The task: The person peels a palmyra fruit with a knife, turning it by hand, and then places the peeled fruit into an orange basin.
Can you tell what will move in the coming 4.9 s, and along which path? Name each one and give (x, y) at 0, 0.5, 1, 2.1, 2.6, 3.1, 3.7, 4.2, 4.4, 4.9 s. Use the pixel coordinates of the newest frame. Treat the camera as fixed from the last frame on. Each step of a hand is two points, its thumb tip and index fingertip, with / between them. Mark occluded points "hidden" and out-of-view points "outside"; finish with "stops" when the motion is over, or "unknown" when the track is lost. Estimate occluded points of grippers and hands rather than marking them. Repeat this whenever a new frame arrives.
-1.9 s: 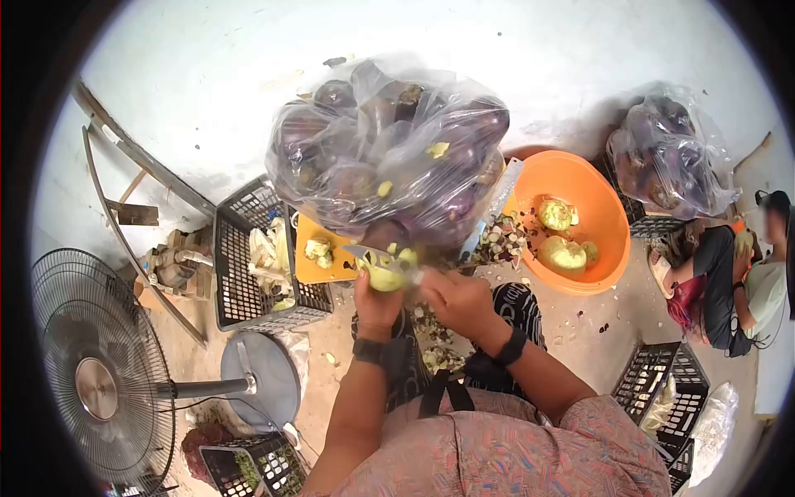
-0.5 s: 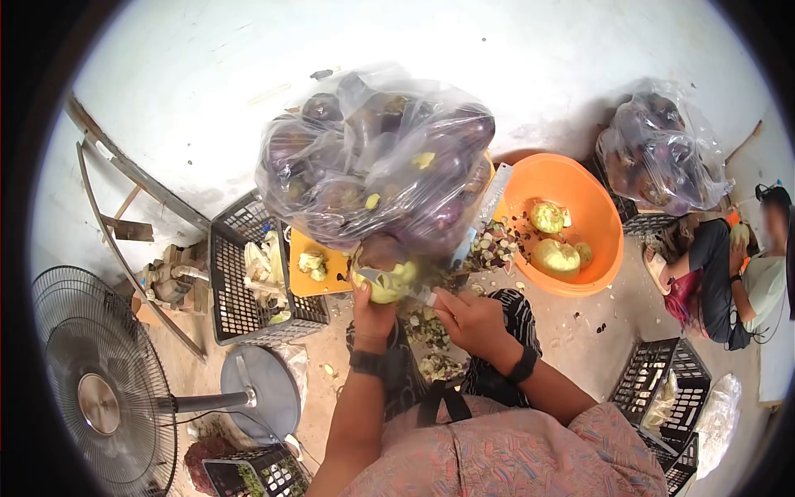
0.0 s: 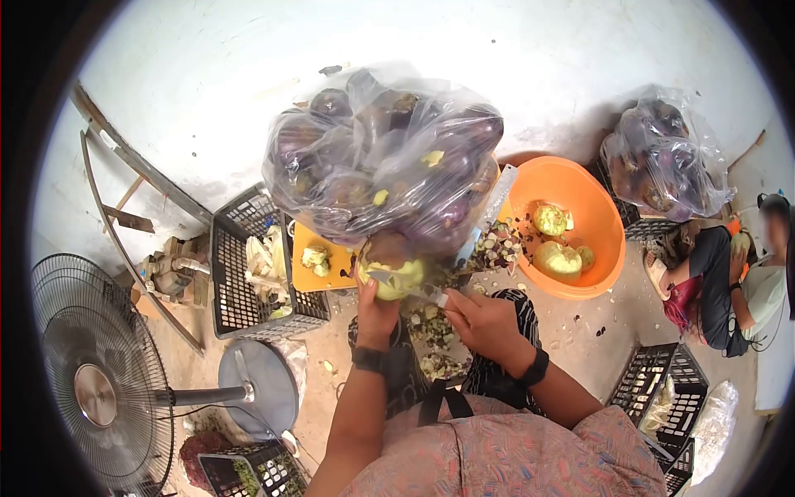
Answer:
small paring knife: (417, 290) (404, 281) (420, 289) (411, 281) (399, 278) (408, 276) (425, 281) (407, 272) (399, 268) (416, 274)
right hand: (452, 313)/(450, 292) (435, 305)/(436, 287) (451, 314)/(451, 294) (446, 303)/(445, 284) (429, 300)/(430, 283) (438, 300)/(439, 281) (453, 304)/(451, 287) (434, 295)/(435, 276) (429, 291)/(431, 273) (444, 300)/(446, 280)

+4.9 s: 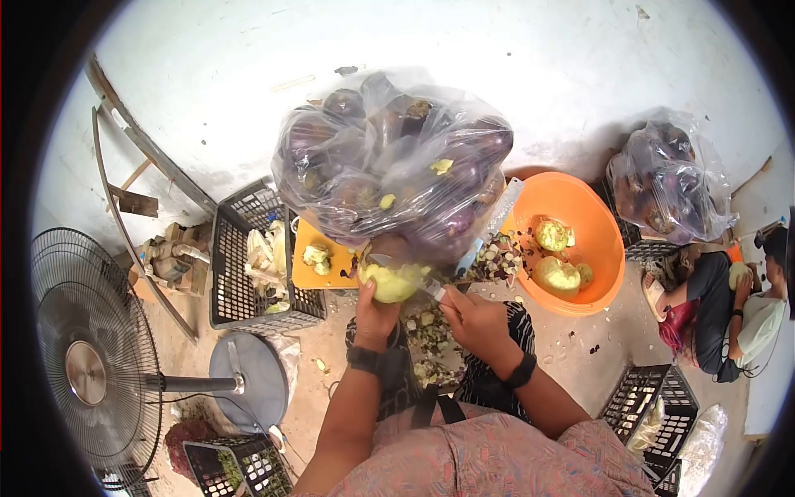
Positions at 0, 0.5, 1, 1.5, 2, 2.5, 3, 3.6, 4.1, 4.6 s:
small paring knife: (417, 280) (428, 257) (419, 287) (406, 276) (422, 283) (403, 270) (414, 277) (424, 251) (418, 287) (415, 283)
left hand: (372, 281)/(371, 258) (361, 278)/(377, 258) (362, 280)/(378, 259) (360, 278)/(378, 256) (366, 280)/(380, 257) (360, 278)/(378, 259) (366, 280)/(380, 258) (356, 278)/(376, 257) stops
right hand: (443, 308)/(446, 288) (448, 289)/(448, 278) (449, 316)/(448, 297) (431, 303)/(432, 291) (446, 312)/(448, 295) (430, 298)/(430, 280) (438, 305)/(440, 294) (440, 280)/(439, 274) (444, 317)/(441, 300) (438, 311)/(442, 306)

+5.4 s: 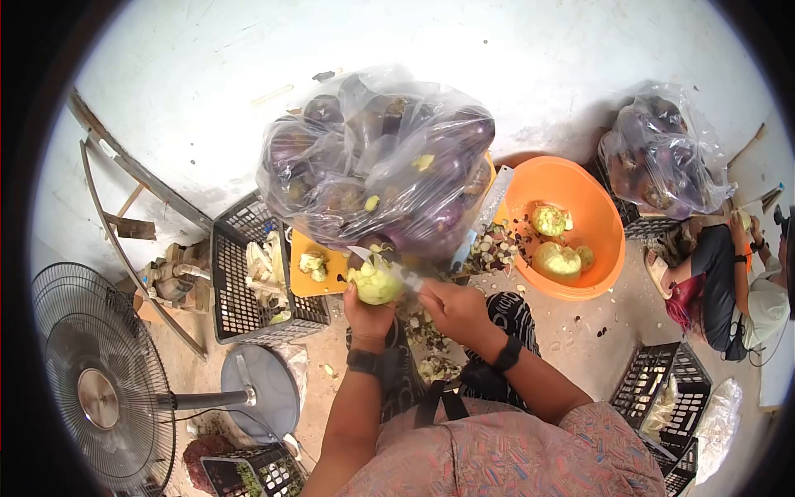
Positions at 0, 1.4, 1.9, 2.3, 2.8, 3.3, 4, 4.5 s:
small paring knife: (396, 271) (401, 277) (382, 265) (411, 274) (396, 253) (414, 285) stops
left hand: (346, 282)/(367, 258) (356, 283)/(370, 260) (351, 282)/(368, 261) (355, 283)/(370, 260) (357, 283)/(369, 260) (361, 284)/(362, 259) (375, 285)/(355, 257) (375, 285)/(356, 256)
right hand: (423, 296)/(427, 292) (431, 302)/(432, 292) (409, 287)/(414, 279) (437, 300)/(441, 294) (420, 279)/(424, 274) (447, 311)/(442, 297) (441, 309)/(439, 289) (440, 304)/(438, 284)

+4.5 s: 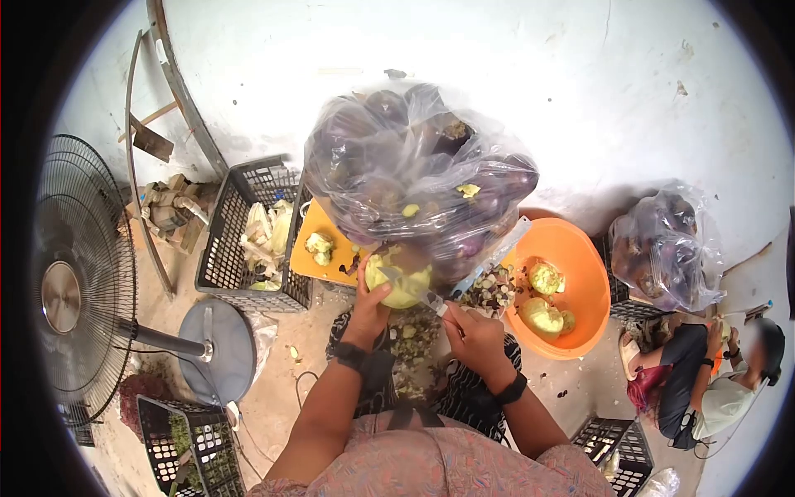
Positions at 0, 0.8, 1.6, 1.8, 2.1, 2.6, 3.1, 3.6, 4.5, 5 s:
small paring knife: (424, 293) (412, 287) (411, 283) (408, 282) (424, 291) (412, 280) (418, 281) (437, 268) (416, 287) (415, 286)
right hand: (445, 323)/(449, 305) (430, 313)/(434, 294) (429, 312)/(433, 292) (428, 311)/(432, 291) (443, 322)/(447, 306) (429, 307)/(432, 289) (431, 313)/(436, 302) (449, 302)/(450, 291) (434, 320)/(437, 303) (433, 319)/(439, 302)

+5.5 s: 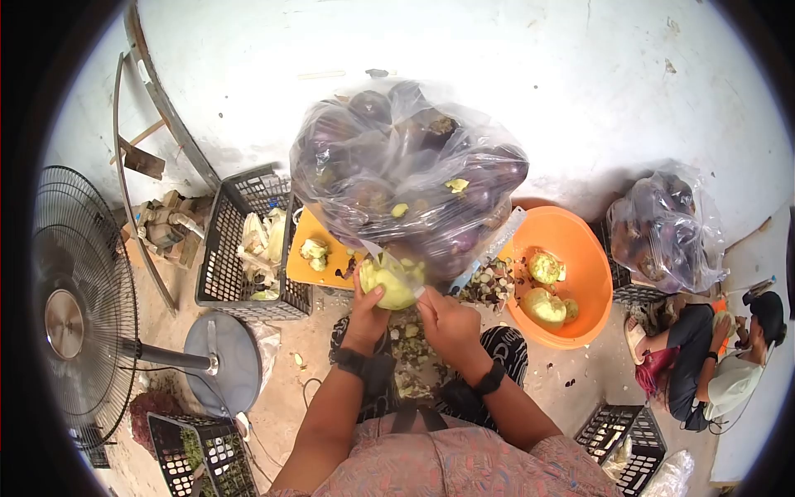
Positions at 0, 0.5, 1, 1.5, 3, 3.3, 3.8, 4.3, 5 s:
small paring knife: (402, 276) (422, 288) (405, 275) (415, 279) (413, 281) (416, 281) (408, 270) (406, 259) (431, 272)
right hand: (422, 305)/(426, 288) (440, 322)/(446, 305) (424, 305)/(429, 298) (432, 312)/(437, 308) (428, 313)/(433, 307) (437, 312)/(439, 309) (424, 298)/(430, 298) (423, 289)/(430, 291) (444, 301)/(444, 299)

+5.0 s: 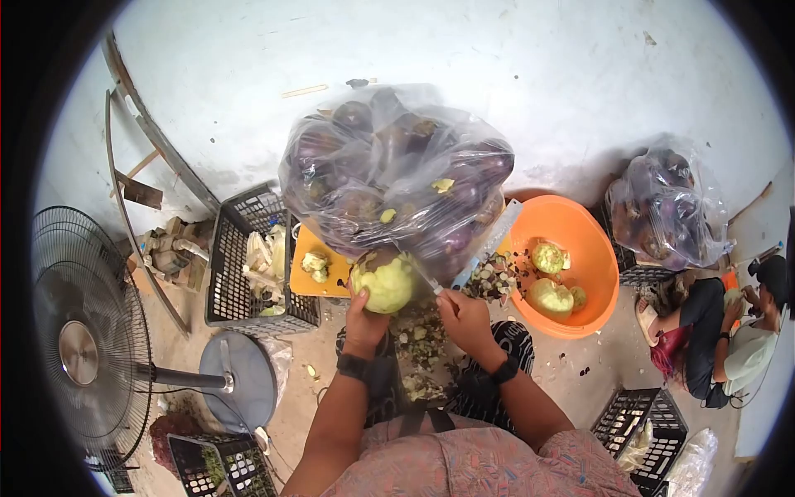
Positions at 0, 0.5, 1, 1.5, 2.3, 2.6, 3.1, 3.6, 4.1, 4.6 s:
small paring knife: (425, 273) (422, 292) (472, 258) (449, 271) (404, 300) (396, 297) (409, 305) (398, 296) (403, 299) (385, 287)
left hand: (364, 290)/(366, 266) (365, 291)/(368, 266) (365, 291)/(375, 268) (378, 295)/(365, 264) (387, 301)/(356, 266) stops
right hand: (440, 301)/(440, 299) (440, 322)/(436, 310) (472, 301)/(470, 287) (468, 306)/(470, 285) (434, 331)/(425, 313) (423, 326)/(414, 309) (441, 336)/(434, 318) (429, 328)/(416, 311) (435, 331)/(422, 313) (413, 316)/(401, 295)

